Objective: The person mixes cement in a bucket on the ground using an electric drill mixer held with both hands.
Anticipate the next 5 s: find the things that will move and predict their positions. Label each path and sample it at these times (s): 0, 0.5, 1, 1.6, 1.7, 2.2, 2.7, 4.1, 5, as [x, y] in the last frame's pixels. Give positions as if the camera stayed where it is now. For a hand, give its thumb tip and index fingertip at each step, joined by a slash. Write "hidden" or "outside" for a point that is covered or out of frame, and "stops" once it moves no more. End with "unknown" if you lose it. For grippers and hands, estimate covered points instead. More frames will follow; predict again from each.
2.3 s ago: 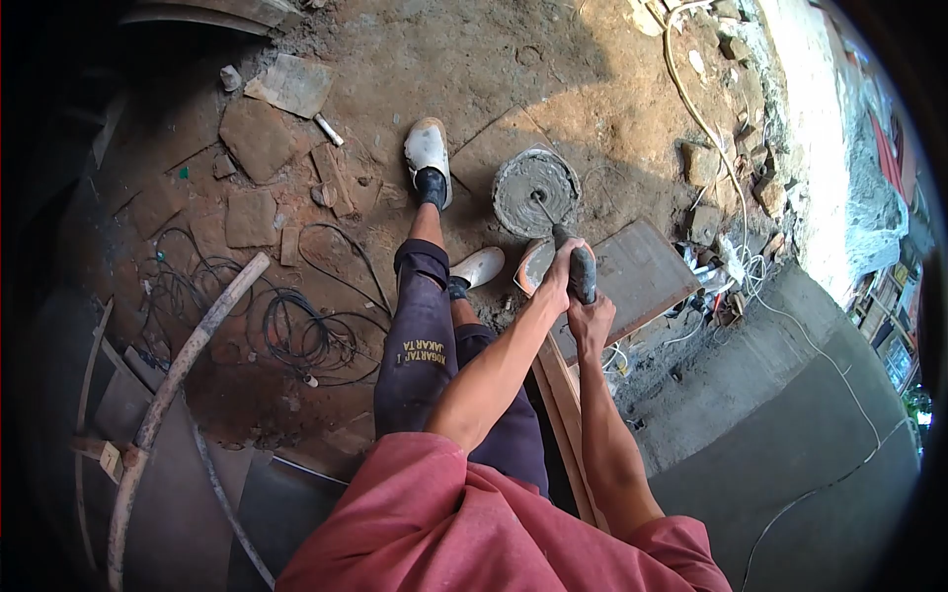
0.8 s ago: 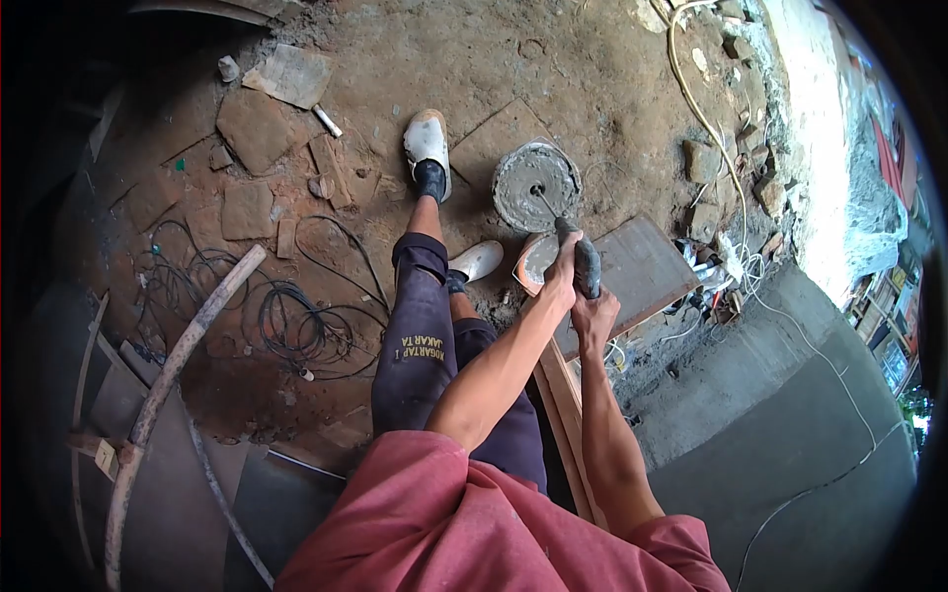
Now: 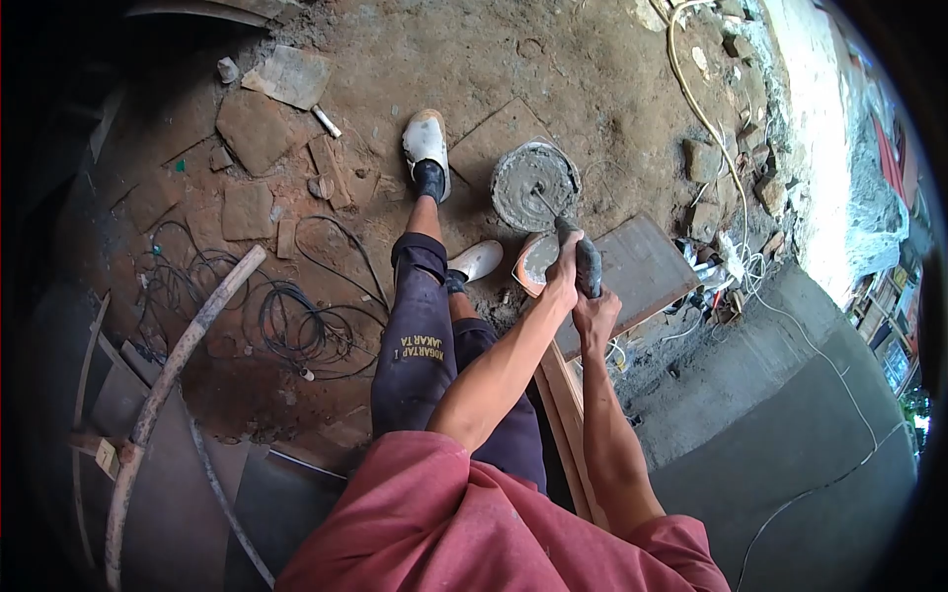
left hand: [579, 228]/[584, 245] [581, 227]/[590, 243] [579, 226]/[587, 241] [575, 227]/[584, 243] [575, 227]/[585, 243] [573, 229]/[583, 247] [568, 225]/[579, 244] [579, 236]/[583, 249] [597, 239]/[595, 255]

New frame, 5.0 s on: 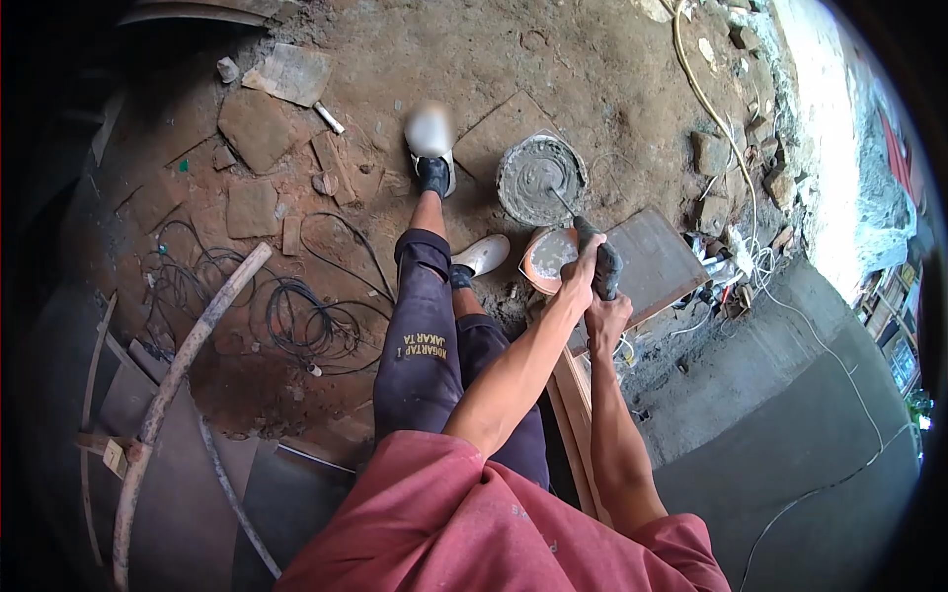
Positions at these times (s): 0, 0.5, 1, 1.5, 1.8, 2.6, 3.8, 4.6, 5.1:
dark electric drill with mixing shaft: [603, 256] [592, 254] [605, 251] [608, 268] [594, 274] [595, 243] [606, 254] [592, 248] [594, 248]
left hand: [603, 233]/[602, 250] [587, 230]/[590, 243] [604, 227]/[602, 247] [608, 247]/[609, 262] [593, 253]/[593, 267] [591, 223]/[596, 241] [599, 234]/[603, 249] [585, 224]/[592, 240] [588, 224]/[592, 240]
right hand: [593, 281]/[602, 289] [579, 279]/[590, 287] [593, 275]/[603, 284] [596, 294]/[605, 303] [584, 301]/[595, 309] [586, 274]/[596, 282] [597, 282]/[606, 290] [583, 275]/[594, 283] [583, 275]/[595, 282]

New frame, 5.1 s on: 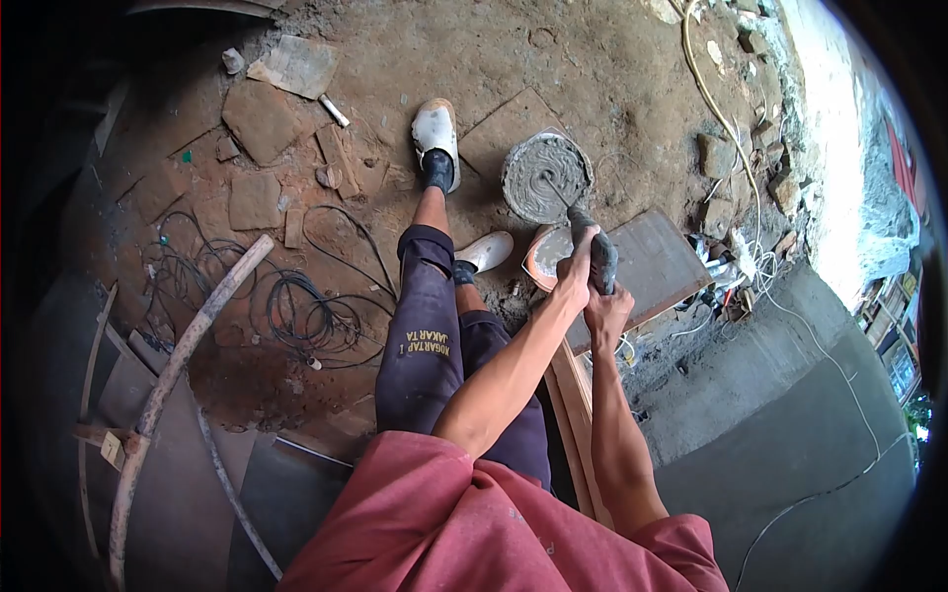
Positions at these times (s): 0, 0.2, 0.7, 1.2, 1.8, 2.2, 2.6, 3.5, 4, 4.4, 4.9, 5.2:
dark electric drill with mixing shaft: [598, 247] [597, 246] [595, 246] [594, 246] [597, 247] [597, 247] [598, 247] [593, 264] [601, 245] [614, 232] [634, 249] [626, 268]
left hand: [593, 223]/[597, 239] [595, 222]/[599, 237] [590, 222]/[597, 239] [589, 222]/[596, 236] [590, 222]/[598, 239] [591, 221]/[598, 238] [590, 223]/[596, 241] [585, 240]/[591, 254] [595, 219]/[599, 240] [608, 202]/[613, 225] [632, 225]/[626, 248] [624, 243]/[620, 260]
right hand: [587, 275]/[599, 281] [587, 272]/[598, 280] [584, 272]/[596, 278] [585, 271]/[597, 280] [586, 272]/[599, 279] [586, 272]/[598, 278] [587, 274]/[599, 280] [585, 291]/[597, 298] [591, 273]/[604, 279] [605, 260]/[617, 266] [623, 273]/[633, 284] [614, 292]/[621, 303]

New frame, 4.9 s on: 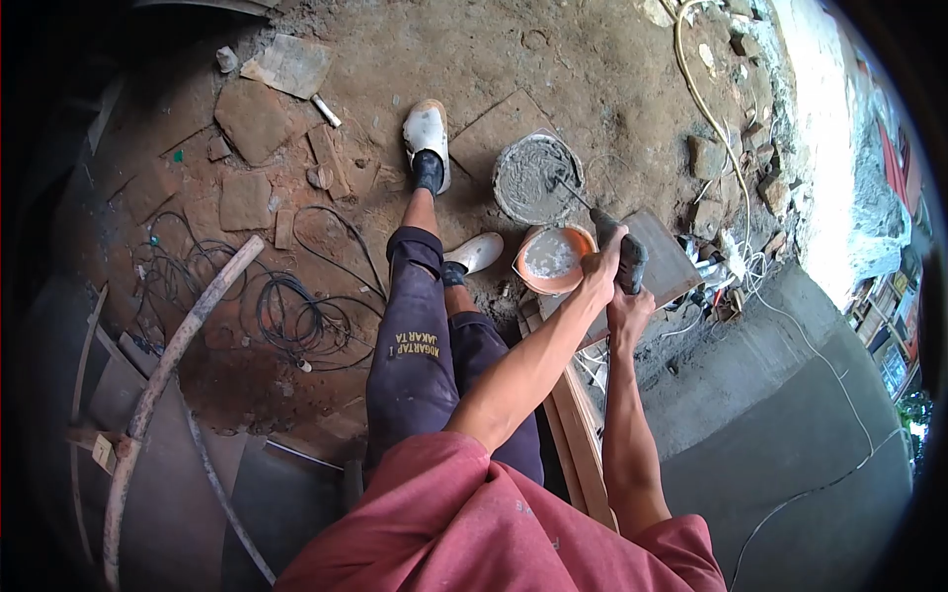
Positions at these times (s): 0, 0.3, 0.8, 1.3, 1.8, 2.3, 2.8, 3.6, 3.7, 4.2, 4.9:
dark electric drill with mixing shaft: [625, 249] [617, 268] [604, 268] [591, 233] [627, 287] [586, 236] [561, 268] [598, 239] [600, 240] [621, 249] [590, 239]
left hand: [623, 225]/[617, 248] [616, 243]/[611, 260] [562, 266]/[546, 274] [464, 301]/[422, 249] [466, 290]/[427, 246] [463, 292]/[424, 253] [459, 291]/[421, 251] [460, 288]/[421, 249] [462, 289]/[421, 250] [464, 287]/[426, 250] [466, 290]/[429, 252]
right hand: [615, 273]/[624, 284] [605, 291]/[612, 302] [609, 314]/[618, 319] [594, 264]/[605, 270] [636, 339]/[645, 341] [602, 279]/[610, 280] [583, 304]/[587, 297] [599, 271]/[605, 281] [601, 273]/[606, 284] [619, 276]/[615, 291] [597, 268]/[604, 267]

